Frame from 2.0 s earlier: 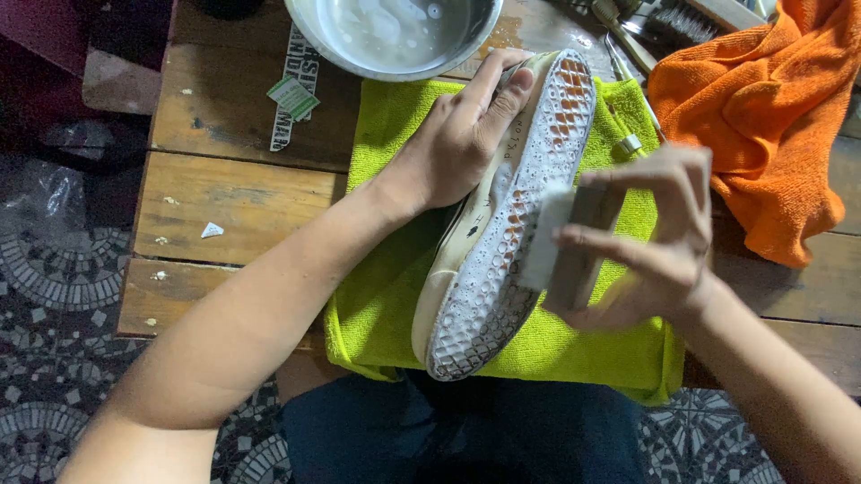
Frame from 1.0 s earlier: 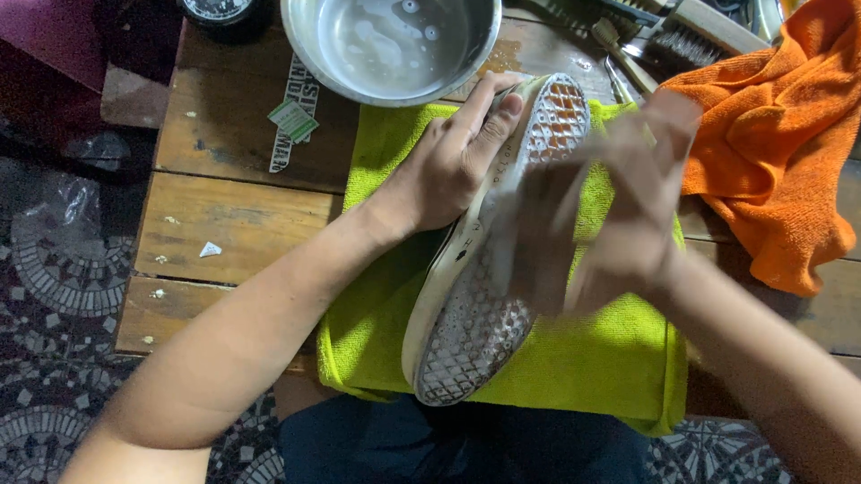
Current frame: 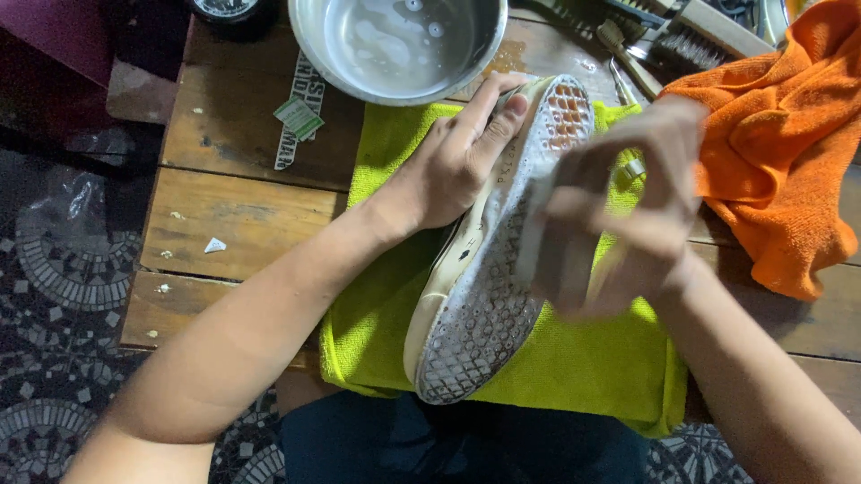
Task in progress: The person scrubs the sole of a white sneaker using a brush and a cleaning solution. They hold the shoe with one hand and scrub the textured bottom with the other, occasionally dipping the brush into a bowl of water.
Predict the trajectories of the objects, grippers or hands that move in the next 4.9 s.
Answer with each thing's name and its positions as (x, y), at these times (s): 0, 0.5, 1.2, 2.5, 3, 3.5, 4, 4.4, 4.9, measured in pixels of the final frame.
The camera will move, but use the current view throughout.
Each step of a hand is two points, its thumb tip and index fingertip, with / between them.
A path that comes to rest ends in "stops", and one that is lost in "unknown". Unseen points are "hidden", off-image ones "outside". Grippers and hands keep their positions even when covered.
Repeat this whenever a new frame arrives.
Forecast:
wooden scrub brush with white bristles: (560, 231) (560, 243) (589, 188) (564, 220) (572, 185) (562, 206) (578, 149) (581, 136) (591, 162)
right hand: (545, 260)/(550, 202) (533, 316)/(527, 226) (564, 234)/(571, 159) (531, 272)/(559, 198) (531, 233)/(559, 157) (534, 281)/(550, 191) (544, 216)/(564, 126) (546, 200)/(578, 109) (558, 208)/(588, 129)

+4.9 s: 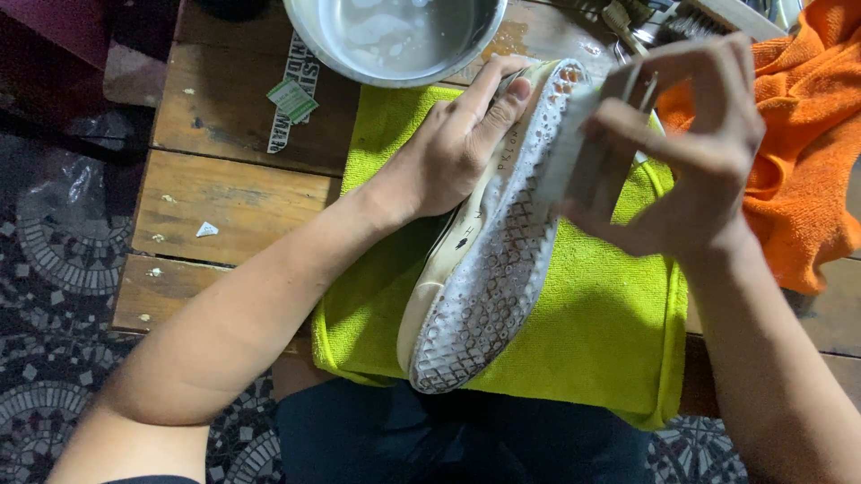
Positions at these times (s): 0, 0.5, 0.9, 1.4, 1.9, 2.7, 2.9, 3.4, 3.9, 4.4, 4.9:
wooden scrub brush with white bristles: (592, 148) (577, 166) (575, 149) (602, 108) (559, 191) (565, 183) (522, 264) (527, 276) (541, 226) (552, 197) (565, 183)
right hand: (556, 196)/(589, 114) (539, 242)/(565, 146) (525, 224)/(551, 124) (552, 174)/(590, 79) (508, 272)/(534, 179) (548, 230)/(562, 153) (509, 324)/(512, 248) (503, 248)/(531, 224) (529, 287)/(531, 180) (510, 267)/(541, 159) (533, 245)/(560, 143)

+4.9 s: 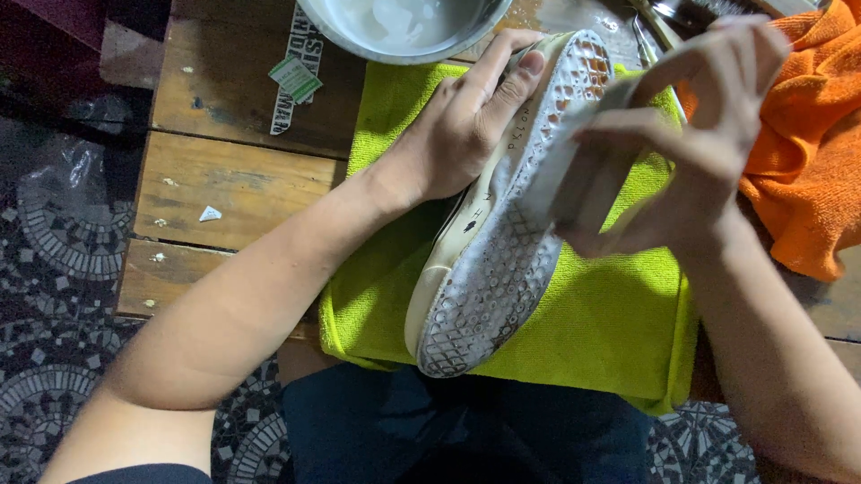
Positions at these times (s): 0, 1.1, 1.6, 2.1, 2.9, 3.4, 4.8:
wooden scrub brush with white bristles: (583, 164) (588, 173) (591, 183) (587, 199) (575, 204) (605, 111) (624, 88)
right hand: (547, 229)/(578, 122) (564, 238)/(588, 152) (573, 244)/(592, 173) (567, 251)/(589, 180) (555, 275)/(566, 188) (557, 164)/(588, 77) (605, 137)/(617, 67)

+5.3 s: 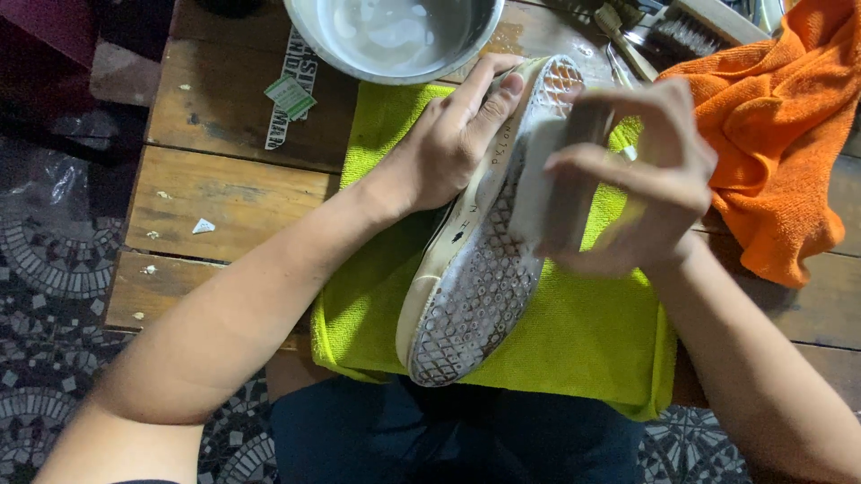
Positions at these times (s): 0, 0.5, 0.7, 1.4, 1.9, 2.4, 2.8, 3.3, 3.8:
wooden scrub brush with white bristles: (561, 180) (598, 103) (558, 189) (567, 168) (601, 110) (567, 144) (586, 107) (580, 144) (601, 108)
right hand: (539, 238)/(557, 156) (575, 148)/(592, 79) (526, 259)/(543, 179) (557, 234)/(562, 145) (595, 165)/(590, 84) (552, 219)/(560, 115) (561, 168)/(576, 83) (561, 196)/(581, 107) (558, 161)/(596, 93)

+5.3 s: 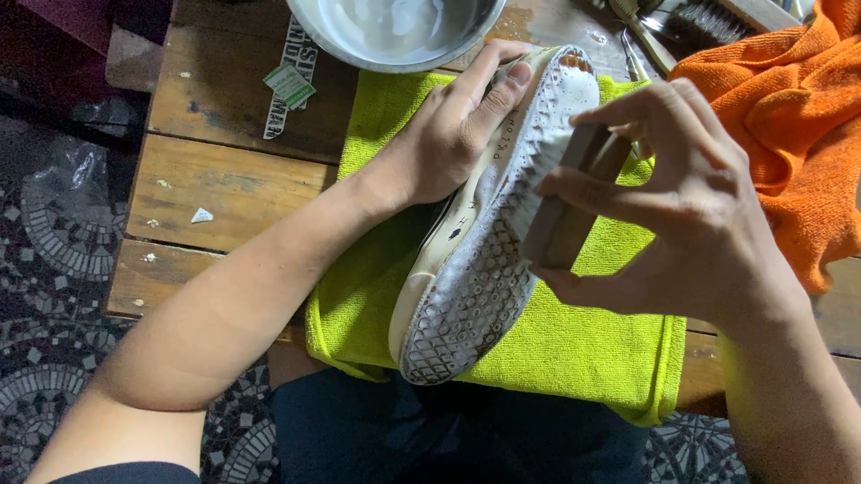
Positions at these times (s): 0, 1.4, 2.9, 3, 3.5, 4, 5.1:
wooden scrub brush with white bristles: (565, 192) (572, 152) (580, 108) (571, 148) (582, 91) (583, 123) (565, 149)
right hand: (532, 263)/(538, 187) (550, 212)/(553, 116) (544, 161)/(577, 74) (526, 214)/(548, 121) (556, 147)/(565, 60) (546, 167)/(564, 87) (536, 202)/(545, 129)

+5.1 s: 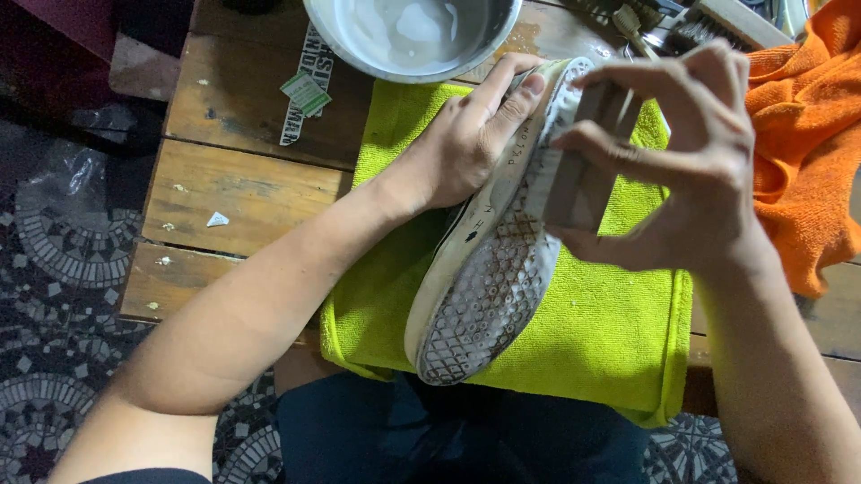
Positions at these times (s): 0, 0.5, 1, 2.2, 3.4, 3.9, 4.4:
wooden scrub brush with white bristles: (579, 159) (602, 117) (585, 190) (584, 165) (575, 172) (553, 215) (540, 246)
right hand: (549, 209)/(560, 140) (565, 159)/(590, 100) (557, 248)/(567, 182) (547, 213)/(566, 153) (553, 221)/(549, 144) (507, 252)/(520, 198) (526, 272)/(515, 225)

